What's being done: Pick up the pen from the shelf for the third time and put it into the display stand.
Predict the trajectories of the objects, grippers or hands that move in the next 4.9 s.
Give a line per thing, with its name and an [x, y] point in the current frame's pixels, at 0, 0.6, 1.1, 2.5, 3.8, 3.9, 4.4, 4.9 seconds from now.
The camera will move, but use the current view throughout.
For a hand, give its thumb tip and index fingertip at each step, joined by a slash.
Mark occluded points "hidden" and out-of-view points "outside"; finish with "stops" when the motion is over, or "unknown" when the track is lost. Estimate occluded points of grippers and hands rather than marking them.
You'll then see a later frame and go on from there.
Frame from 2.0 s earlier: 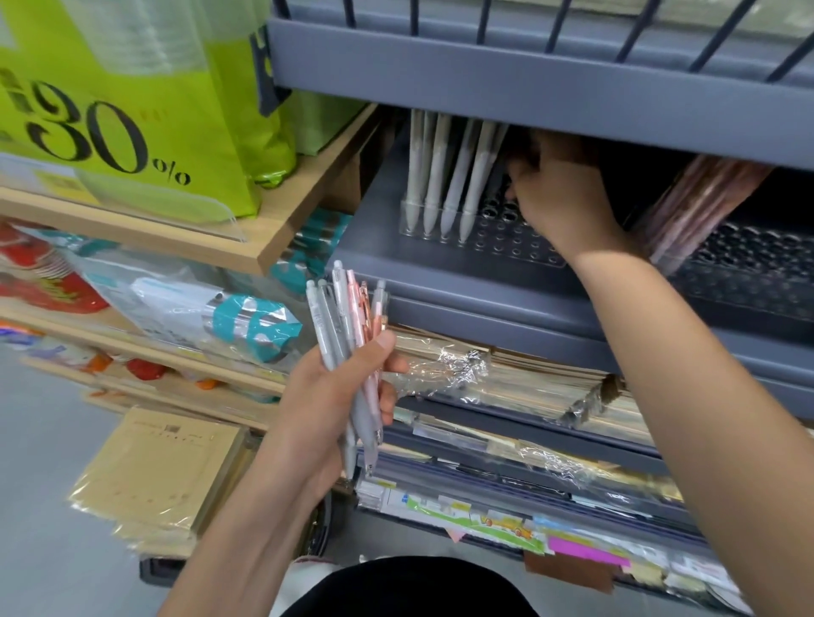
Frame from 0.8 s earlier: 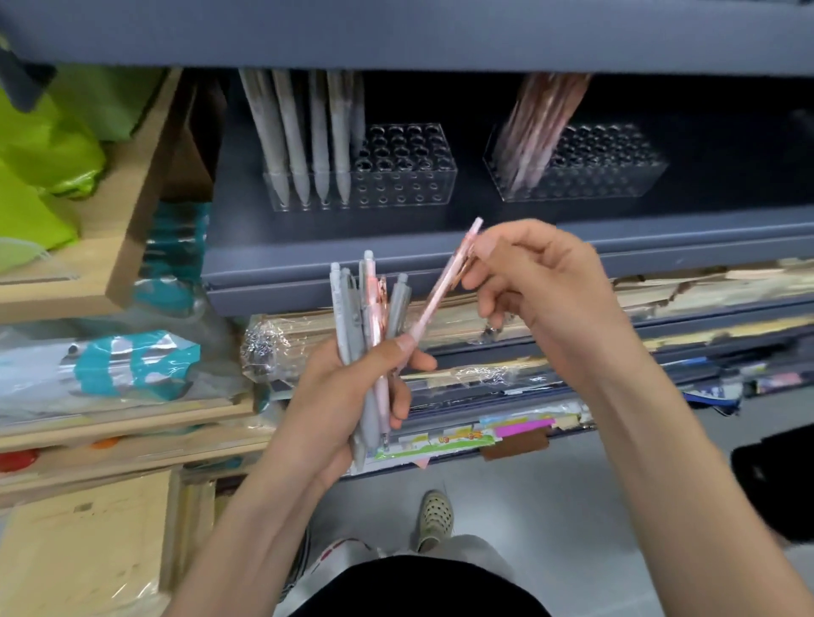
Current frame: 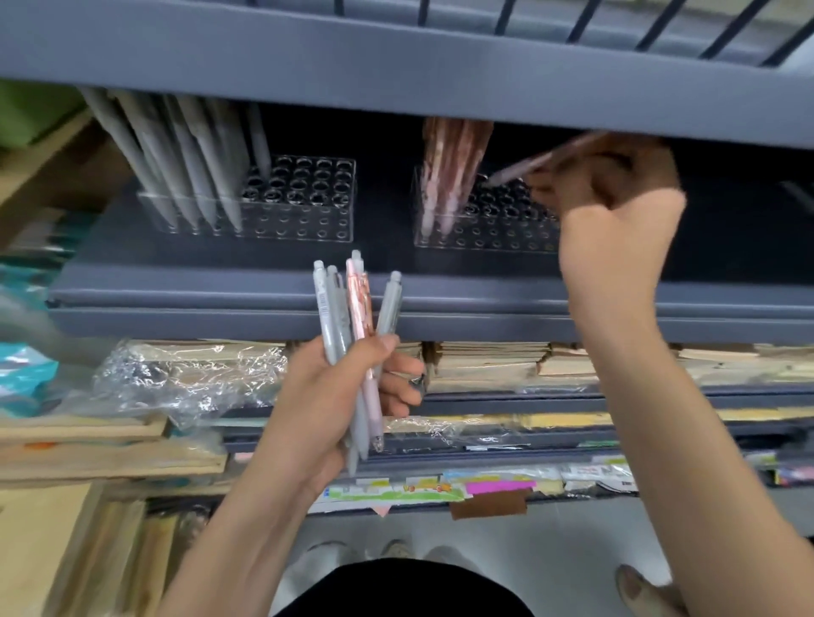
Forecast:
bunch of gray and pink pens: [356, 354] [324, 339] [268, 349] [102, 365] [126, 364] [155, 364] [277, 351] [274, 352]
pink pen: [553, 155] [471, 178] [469, 187] hidden hidden hidden hidden hidden
gray pen: [384, 331] [358, 317] [306, 327] [285, 135] hidden hidden hidden hidden
pink pen: [365, 352] [335, 336] [281, 343] [131, 367] [179, 361] [243, 310] [433, 234] [520, 176]
white pen: hidden hidden hidden [68, 353] [103, 340] [144, 344] [290, 335] [297, 336]
gray pen: hidden hidden hidden hidden [131, 371] [162, 370] [281, 359] [281, 357]
light gray pen: hidden hidden hidden [85, 369] [111, 381] [145, 379] [264, 362] [263, 361]
white pen: [332, 349] [297, 333] [238, 345] [71, 359] [88, 359] [125, 360] [249, 345] [250, 345]
left hand: [394, 341]/[397, 343] [365, 319]/[386, 324] [305, 330]/[320, 331] [133, 324]/[159, 332] [163, 345]/[203, 346] [194, 350]/[236, 360] [314, 337]/[338, 353] [313, 340]/[328, 368]
right hand: [565, 178]/[577, 153] [488, 153]/[484, 170] [487, 168]/[488, 168] [308, 143]/[280, 146] [196, 286]/[204, 297] [258, 242]/[262, 260] [426, 242]/[430, 231] [516, 184]/[520, 175]

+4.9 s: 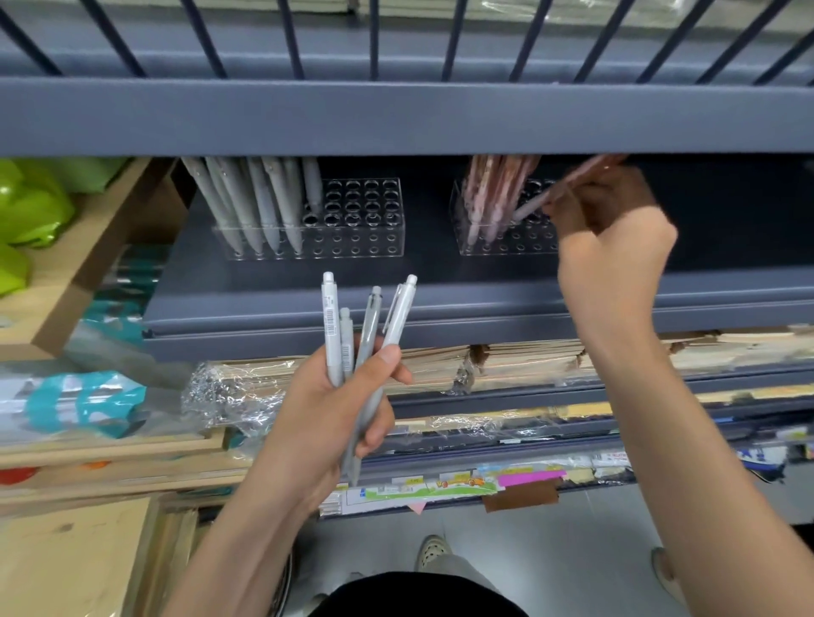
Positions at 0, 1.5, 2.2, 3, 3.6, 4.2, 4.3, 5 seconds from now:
bunch of gray and pink pens: [356, 365] [215, 435] [189, 412] [184, 395] [183, 412] [201, 400] [196, 397] [195, 399]
white pen: [388, 350] [282, 383] [310, 174] [296, 182] [284, 182] [284, 182] [284, 182] hidden
gray pen: [362, 369] [226, 440] [199, 412] [201, 394] [254, 342] [330, 180] [328, 182] [311, 193]
light gray pen: [347, 374] [186, 454] [158, 429] [151, 407] [155, 426] [180, 413] [174, 409] [171, 410]
white pen: [334, 360] [199, 428] [171, 402] [164, 391] [176, 409] [194, 394] [189, 390] [186, 393]
left hand: [393, 351]/[402, 376] [253, 418]/[277, 418] [205, 389]/[226, 396] [192, 371]/[222, 375] [208, 391]/[230, 407] [201, 378]/[237, 383] [198, 375]/[230, 375] [202, 376]/[212, 397]
right hand: [563, 193]/[567, 184] [315, 328]/[299, 316] [335, 169]/[331, 171] [315, 178]/[323, 177] [289, 274]/[279, 272] [338, 169]/[342, 176] [330, 169]/[340, 177] [301, 179]/[325, 186]

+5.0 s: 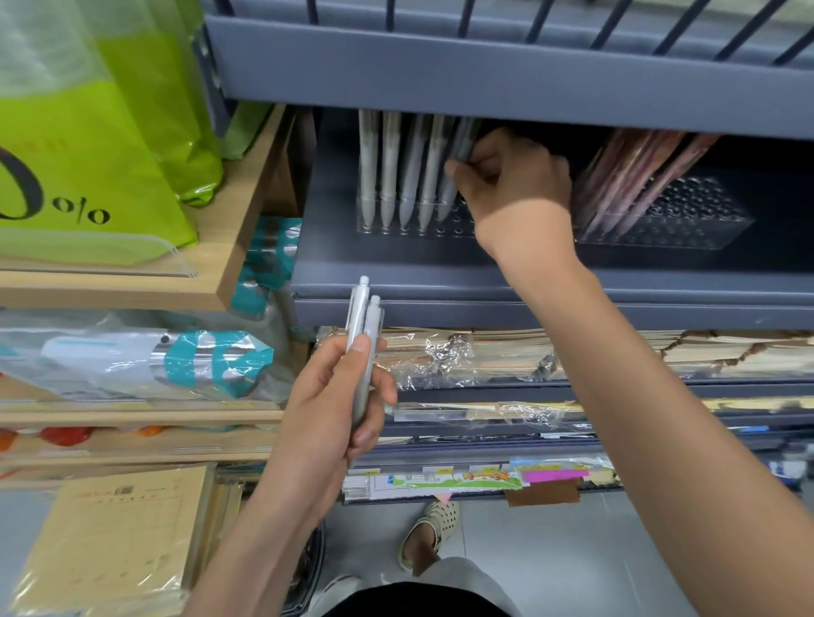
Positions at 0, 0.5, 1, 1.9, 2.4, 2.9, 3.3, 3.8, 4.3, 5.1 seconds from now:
bunch of gray and pink pens: [360, 357] [352, 369] [336, 396] hidden hidden hidden hidden hidden hidden hidden
light gray pen: [365, 363] [354, 378] [348, 404] [537, 220] [490, 145] [467, 158] [472, 151] [472, 151] hidden hidden
white pen: [352, 351] [344, 363] [324, 389] [426, 333] [415, 334] [405, 322] [403, 306] [525, 176] [487, 147] [474, 151]
left hand: [362, 337]/[379, 356] [353, 350]/[373, 367] [345, 374]/[348, 392] [427, 333]/[461, 337] [403, 345]/[414, 345] [396, 340]/[402, 325] [392, 335]/[384, 315] [361, 301]/[357, 268] [351, 292]/[355, 262] [348, 298]/[356, 264]
right hand: [449, 157]/[465, 166] [446, 169]/[462, 176] [464, 208]/[456, 209] [515, 236]/[516, 228] [513, 138]/[494, 141] [481, 143]/[478, 140] [433, 256]/[431, 273] [577, 157]/[559, 158] [522, 112]/[507, 118] [499, 120]/[496, 143]

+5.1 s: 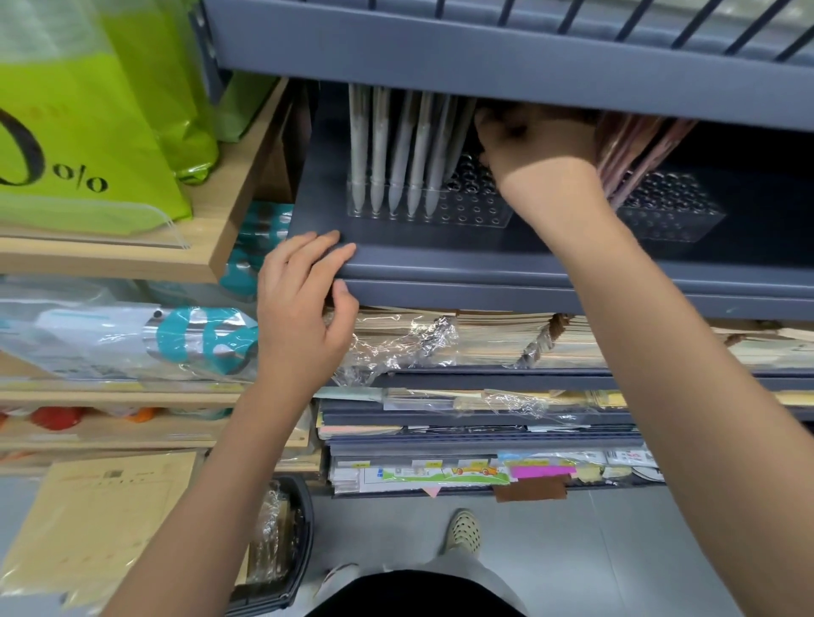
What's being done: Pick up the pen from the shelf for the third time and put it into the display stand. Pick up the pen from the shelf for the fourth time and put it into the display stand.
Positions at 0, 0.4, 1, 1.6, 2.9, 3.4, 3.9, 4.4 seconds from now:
left hand: [337, 277]/[345, 245] [278, 343]/[308, 317] [371, 577]/[385, 580] [639, 549]/[654, 560] unknown
right hand: [482, 108]/[481, 132] [579, 280]/[556, 272] outside outside outside outside outside outside

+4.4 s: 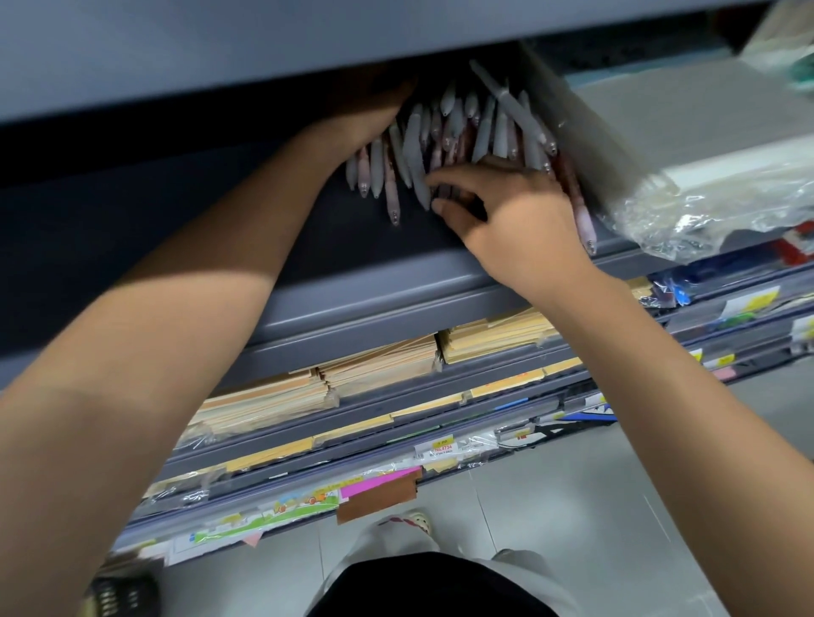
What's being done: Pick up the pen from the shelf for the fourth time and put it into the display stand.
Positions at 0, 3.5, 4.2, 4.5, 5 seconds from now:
right hand: [439, 192]/[431, 168] [394, 211]/[395, 185] [444, 196]/[445, 177] [421, 203]/[439, 181] [440, 179]/[443, 176]

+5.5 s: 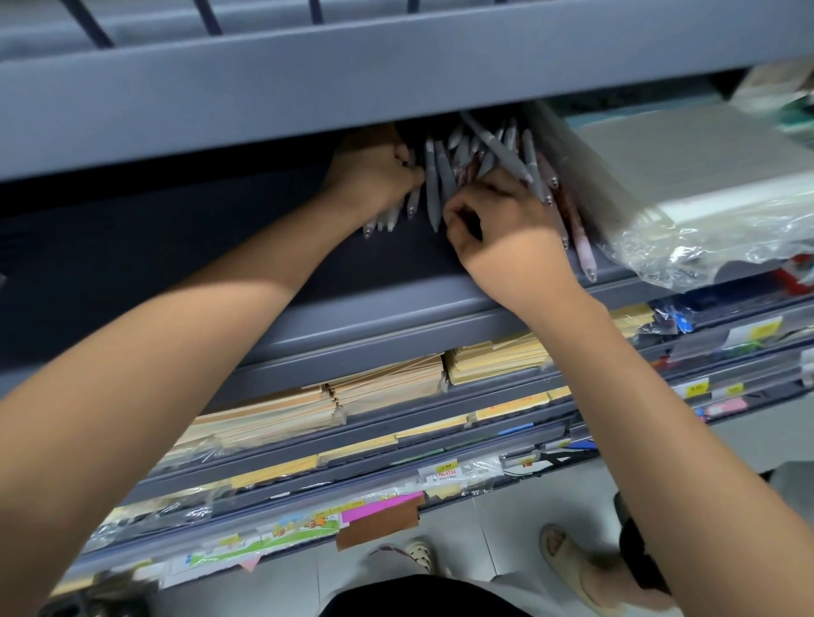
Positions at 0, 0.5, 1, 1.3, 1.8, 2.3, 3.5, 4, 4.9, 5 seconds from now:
bunch of gray and pink pens: [390, 197] [391, 198] [388, 199] [382, 197] [382, 197] [409, 195] [383, 182] [370, 189] outside outside
pink pen: [577, 230] [577, 230] [577, 230] [577, 230] [577, 230] hidden [561, 232] [564, 227] [145, 541] outside
left hand: [414, 167]/[410, 180] [412, 158]/[402, 174] [405, 162]/[394, 169] [410, 163]/[396, 139] [412, 193]/[405, 218] [477, 163]/[437, 178] [390, 195]/[367, 225] [378, 203]/[374, 200] outside outside
right hand: [459, 213]/[455, 211] [460, 215]/[453, 213] [461, 214]/[452, 212] [460, 212]/[451, 211] [461, 214]/[451, 211] [529, 191]/[513, 185] [556, 230]/[562, 239] [564, 232]/[554, 241] [140, 612]/[172, 531] outside/[35, 593]

